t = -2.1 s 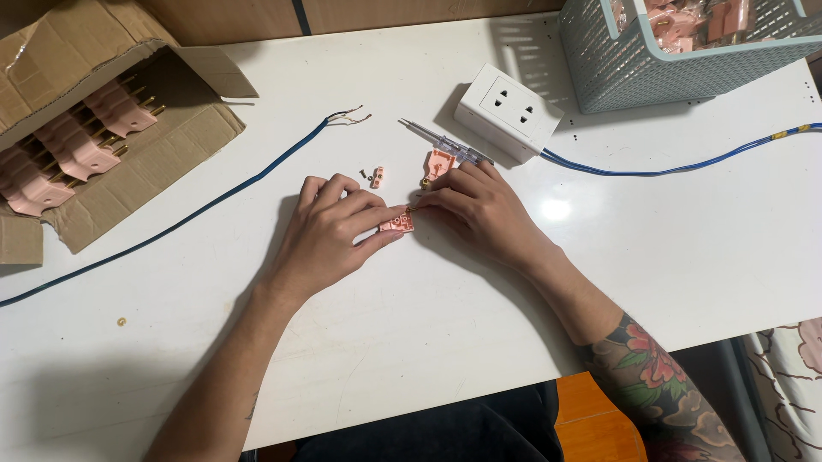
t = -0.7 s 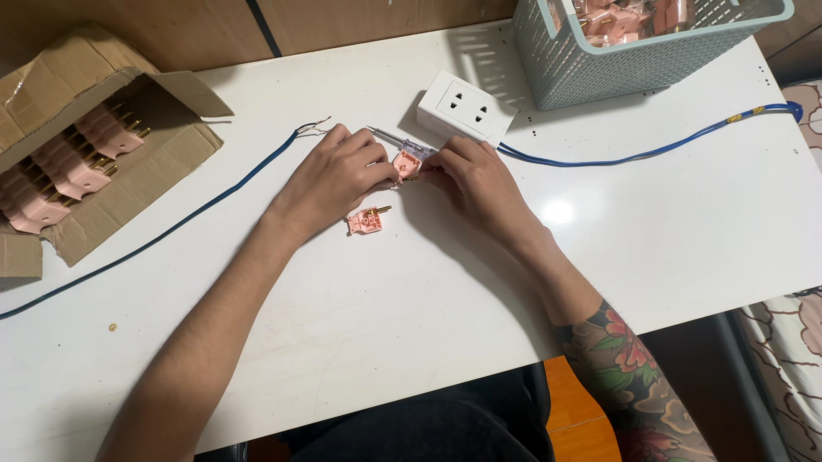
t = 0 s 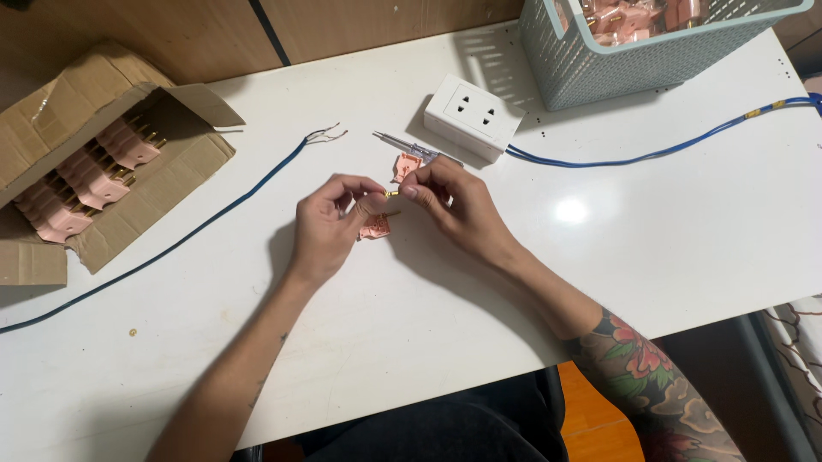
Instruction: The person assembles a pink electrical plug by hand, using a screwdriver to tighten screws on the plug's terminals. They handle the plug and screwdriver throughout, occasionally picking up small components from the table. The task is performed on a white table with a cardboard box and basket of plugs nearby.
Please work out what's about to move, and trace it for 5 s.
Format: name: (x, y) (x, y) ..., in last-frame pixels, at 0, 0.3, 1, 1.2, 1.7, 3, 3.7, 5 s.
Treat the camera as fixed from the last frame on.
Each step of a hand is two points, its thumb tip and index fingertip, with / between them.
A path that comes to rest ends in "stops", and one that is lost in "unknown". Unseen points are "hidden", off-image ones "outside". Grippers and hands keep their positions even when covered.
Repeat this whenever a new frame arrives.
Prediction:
clear-handled screwdriver: (416, 150) (416, 150) (416, 150) (416, 150) (416, 150) (432, 147) (417, 190) (388, 202)
brass plug pin: (392, 194) (386, 200) (393, 221) stops
left hand: (386, 195)/(383, 190) (375, 201)/(372, 201) (379, 226)/(376, 227) (377, 228)/(373, 231) (379, 237)/(375, 222) (386, 234)/(379, 217) (390, 237)/(372, 226) (386, 236)/(373, 226)
right hand: (403, 192)/(406, 190) (399, 198)/(403, 198) (400, 223)/(404, 217) (404, 223)/(407, 219) (405, 225)/(409, 216) (442, 158)/(449, 142) (419, 189)/(420, 174) (386, 211)/(384, 187)

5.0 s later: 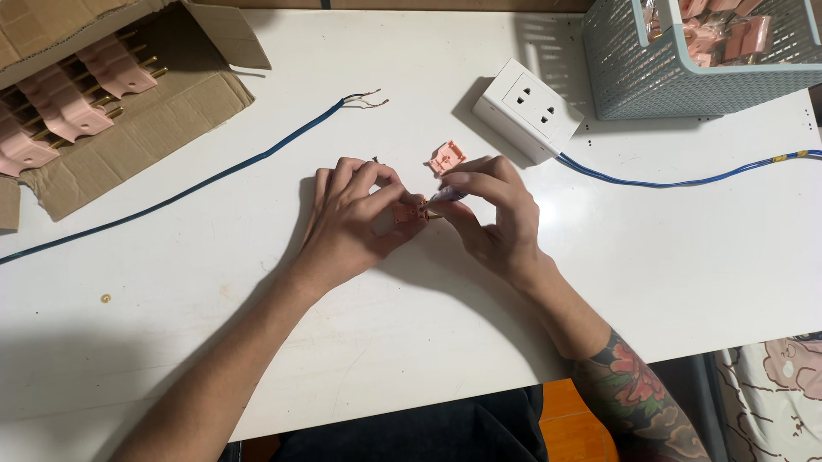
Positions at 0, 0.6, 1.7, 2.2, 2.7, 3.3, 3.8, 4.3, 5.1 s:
clear-handled screwdriver: (447, 194) (447, 185) (438, 190) (472, 215) (515, 246) (510, 257) (517, 267) (519, 264) (575, 195)
left hand: (417, 226)/(404, 213) (421, 226)/(406, 210) (425, 229)/(408, 212) (427, 239)/(420, 180) (460, 336)/(451, 315) (461, 296)/(441, 322) (446, 311)/(428, 337) (450, 301)/(437, 324) (456, 172)/(429, 142)
right hand: (437, 202)/(450, 177) (433, 194)/(439, 161) (435, 192)/(427, 167) (457, 225)/(493, 206) (452, 327)/(531, 257) (442, 322)/(529, 275) (441, 329)/(536, 284) (439, 324)/(535, 283) (555, 169)/(524, 176)

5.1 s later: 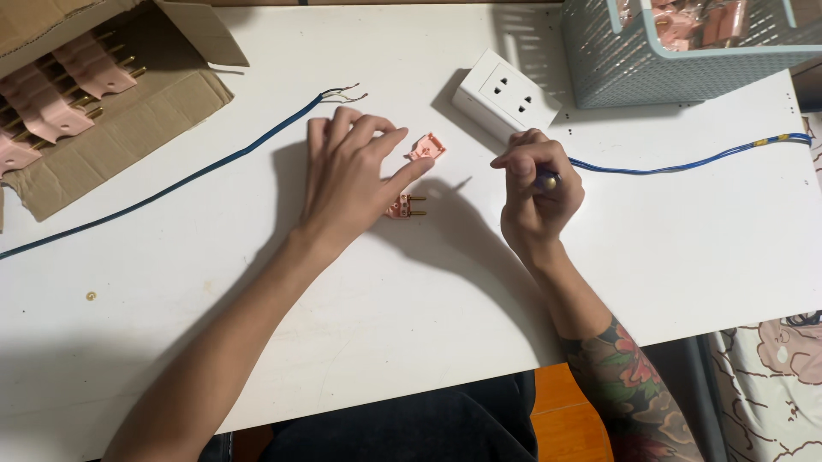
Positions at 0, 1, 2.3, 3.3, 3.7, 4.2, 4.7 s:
pink plug body: (399, 207) (394, 205) (393, 205) (392, 197) (386, 195) (386, 195) (340, 131)
pink plug cover half: (426, 149) (396, 198) (393, 203) (392, 194) (386, 192) (386, 192) hidden
clear-handled screwdriver: (545, 181) (438, 213) (466, 194) (485, 171) (496, 167) (495, 166) (421, 143)
left hand: (432, 162)/(406, 134) (357, 174)/(360, 152) (381, 170)/(375, 166) (373, 203)/(375, 208) (370, 209)/(374, 205) (376, 210)/(386, 200) (337, 149)/(333, 132)
right hand: (523, 155)/(496, 164) (411, 224)/(404, 185) (423, 183)/(422, 162) (463, 164)/(451, 137) (483, 158)/(465, 128) (481, 156)/(466, 124) (441, 163)/(432, 142)

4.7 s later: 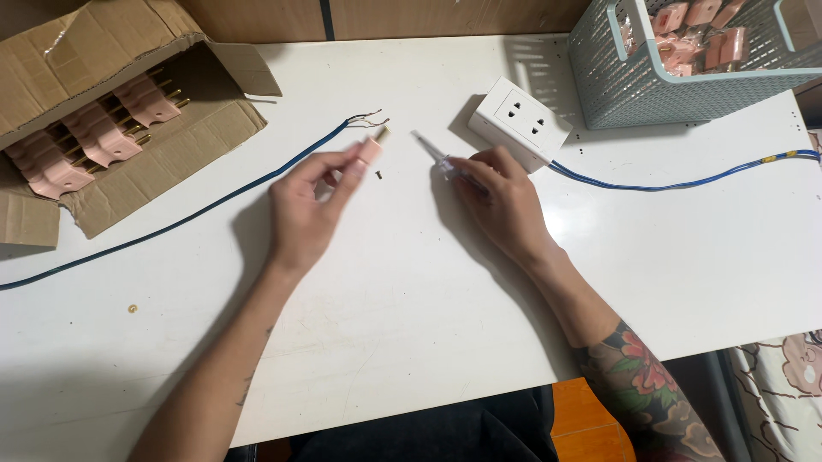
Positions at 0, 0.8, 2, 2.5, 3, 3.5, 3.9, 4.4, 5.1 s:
pink plug body: (369, 151) (356, 143) (375, 156) (372, 155) (378, 157) (382, 163) (384, 165) (367, 169) (414, 210)
clear-handled screwdriver: (442, 162) (411, 145) (444, 166) (439, 190) (439, 196) (439, 202) (440, 201) (436, 191) (458, 206)
left hand: (367, 168)/(362, 153) (340, 152)/(352, 143) (358, 166)/(373, 156) (360, 164)/(370, 152) (364, 167)/(373, 157) (373, 172)/(380, 170) (379, 173)/(383, 174) (369, 188)/(358, 185) (387, 216)/(386, 214)
right hand: (460, 180)/(453, 160) (390, 174)/(392, 168) (449, 180)/(456, 165) (439, 195)/(439, 183) (440, 197)/(437, 187) (440, 206)/(437, 193) (443, 208)/(438, 195) (440, 200)/(446, 187) (443, 215)/(455, 199)

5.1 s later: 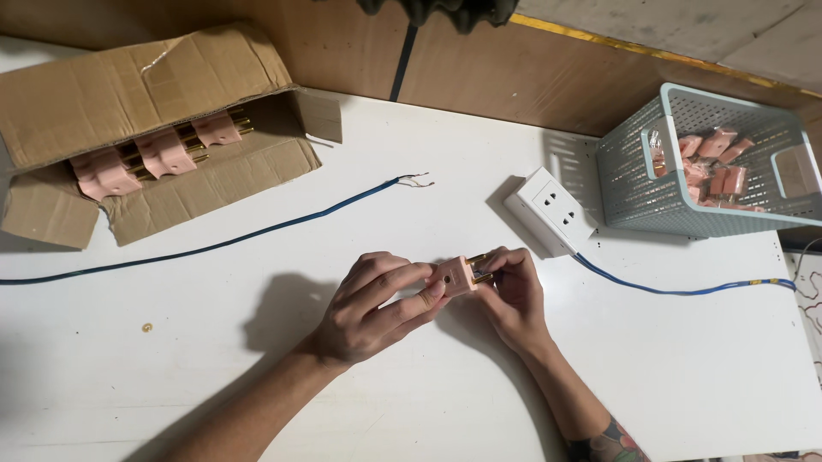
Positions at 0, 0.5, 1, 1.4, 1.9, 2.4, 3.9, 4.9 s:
pink plug body: (453, 277) (453, 280) (450, 274) (445, 272) (441, 273) (439, 256) (424, 228) (431, 243)
left hand: (441, 286)/(446, 286) (437, 283)/(441, 288) (433, 274)/(437, 278) (426, 268)/(432, 274) (424, 267)/(431, 271) (425, 270)/(429, 268) (412, 240)/(420, 227) (426, 253)/(425, 251)
right hand: (473, 284)/(486, 270) (476, 284)/(474, 274) (486, 275)/(465, 275) (480, 287)/(469, 286) (466, 296)/(477, 284) (471, 285)/(477, 274) (484, 283)/(488, 268) (486, 295)/(482, 278)

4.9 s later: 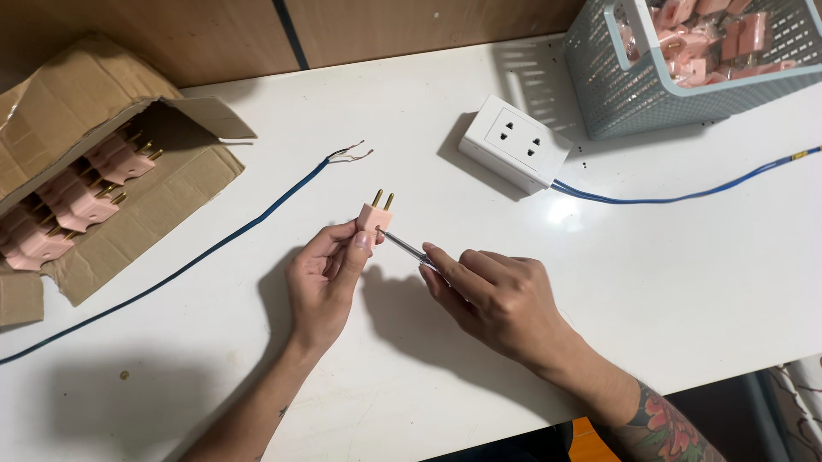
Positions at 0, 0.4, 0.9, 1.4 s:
pink plug body: (372, 223) (371, 220) (333, 204) (303, 217)
clear-handled screwdriver: (424, 259) (422, 249) (445, 209) (371, 221)
left hand: (365, 238)/(371, 233) (368, 238)/(371, 235) (331, 226)/(308, 206) (307, 231)/(281, 214)
right hand: (435, 270)/(424, 253) (436, 260)/(428, 249) (449, 216)/(442, 201) (315, 225)/(308, 189)

